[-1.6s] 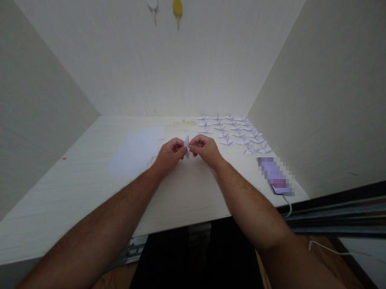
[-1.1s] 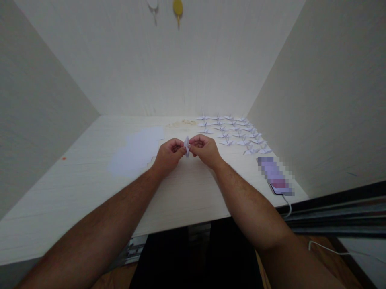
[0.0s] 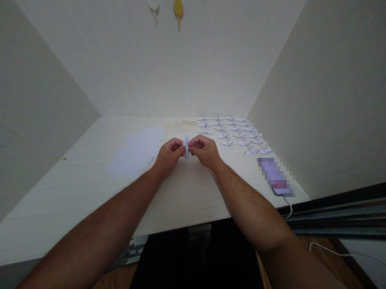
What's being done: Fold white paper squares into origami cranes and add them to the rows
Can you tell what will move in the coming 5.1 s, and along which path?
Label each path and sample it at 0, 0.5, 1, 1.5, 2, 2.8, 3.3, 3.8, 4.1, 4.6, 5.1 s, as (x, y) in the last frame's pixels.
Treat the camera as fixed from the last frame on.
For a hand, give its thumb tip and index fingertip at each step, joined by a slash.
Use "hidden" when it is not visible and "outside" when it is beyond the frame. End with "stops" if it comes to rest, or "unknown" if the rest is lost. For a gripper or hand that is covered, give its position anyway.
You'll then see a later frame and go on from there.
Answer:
partly folded white paper crane: (186, 146) (187, 147) (188, 145) (187, 145) (188, 146) (188, 148) (188, 147) (190, 152) (191, 153) (189, 151) (188, 148)
left hand: (187, 149)/(183, 148) (187, 148)/(183, 148) (189, 148)/(184, 147) (190, 148)/(184, 148) (187, 149)/(183, 147) (187, 148)/(184, 152) (188, 149)/(185, 153) (190, 153)/(188, 157) (191, 156)/(188, 160) (191, 150)/(186, 157) (188, 151)/(184, 144)

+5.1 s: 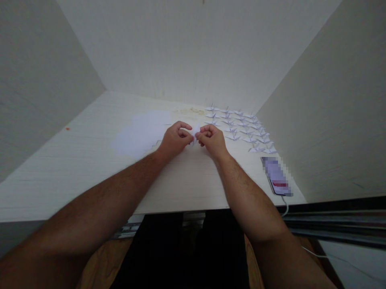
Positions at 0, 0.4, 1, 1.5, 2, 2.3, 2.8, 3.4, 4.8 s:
partly folded white paper crane: (195, 136) (195, 133) (195, 133) (194, 135) (194, 139) (194, 140) (194, 140) (194, 136) (197, 154)
left hand: (194, 138)/(191, 131) (195, 138)/(190, 131) (194, 140)/(191, 130) (193, 139)/(190, 134) (195, 140)/(191, 136) (194, 136)/(191, 135) (194, 137)/(190, 134) (194, 138)/(189, 132) (198, 152)/(196, 148)
right hand: (195, 133)/(201, 133) (195, 136)/(200, 134) (195, 137)/(199, 134) (195, 138)/(197, 134) (196, 139)/(195, 138) (197, 139)/(195, 138) (197, 139)/(194, 138) (194, 138)/(199, 137) (198, 153)/(203, 151)

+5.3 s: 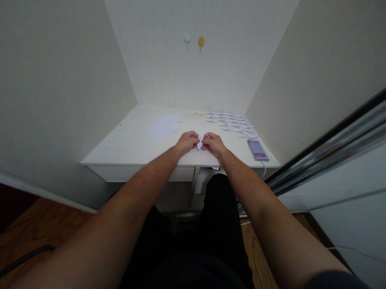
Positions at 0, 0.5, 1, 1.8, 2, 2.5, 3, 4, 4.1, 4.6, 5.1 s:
partly folded white paper crane: (200, 143) (200, 141) (199, 139) stops
left hand: (199, 142)/(198, 139) (198, 141)/(198, 138) (198, 139)/(197, 136) (198, 134)/(197, 131) stops
right hand: (201, 142)/(204, 139) (201, 141)/(203, 137) (200, 139)/(203, 136) (200, 135)/(202, 132) (200, 133)/(202, 131) stops

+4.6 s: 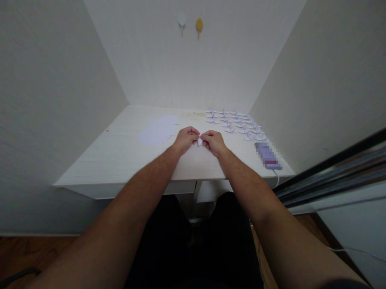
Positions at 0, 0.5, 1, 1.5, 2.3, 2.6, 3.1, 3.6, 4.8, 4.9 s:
right hand: (200, 137)/(203, 138) (200, 137)/(204, 138) (201, 147)/(203, 143) (202, 144)/(205, 146) (201, 144)/(205, 146) (202, 144)/(205, 146) (203, 144)/(206, 146) (203, 144)/(206, 145) (202, 137)/(204, 137) (201, 135)/(204, 136)

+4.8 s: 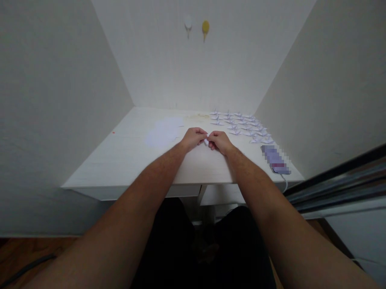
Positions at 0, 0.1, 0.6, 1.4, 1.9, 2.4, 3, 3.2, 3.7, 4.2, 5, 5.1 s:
partly folded white paper crane: (206, 141) (206, 139) (204, 132) (205, 129) (207, 129) (207, 128) (207, 129) (207, 129) (207, 129) (207, 129) (208, 126) (208, 126)
left hand: (207, 138)/(206, 136) (207, 136)/(205, 134) (203, 130)/(200, 128) (203, 129)/(202, 125) (205, 131)/(202, 127) (206, 130)/(203, 128) stops
right hand: (206, 140)/(209, 140) (206, 137)/(209, 138) (209, 131)/(209, 133) (207, 131)/(207, 130) (210, 128)/(211, 126) (207, 130)/(209, 129) stops

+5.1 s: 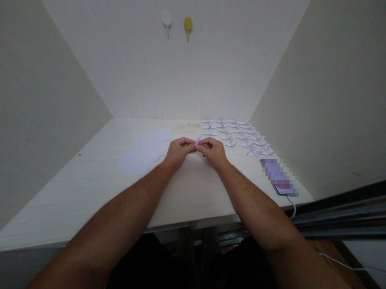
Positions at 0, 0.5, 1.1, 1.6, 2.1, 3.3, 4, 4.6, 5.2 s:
left hand: (198, 146)/(194, 144) (199, 146)/(195, 146) (201, 148)/(196, 146) (198, 147)/(196, 145) (198, 147)/(196, 145) (197, 147)/(195, 143) (200, 145)/(196, 148) (201, 145)/(197, 150) (203, 146)/(199, 151)

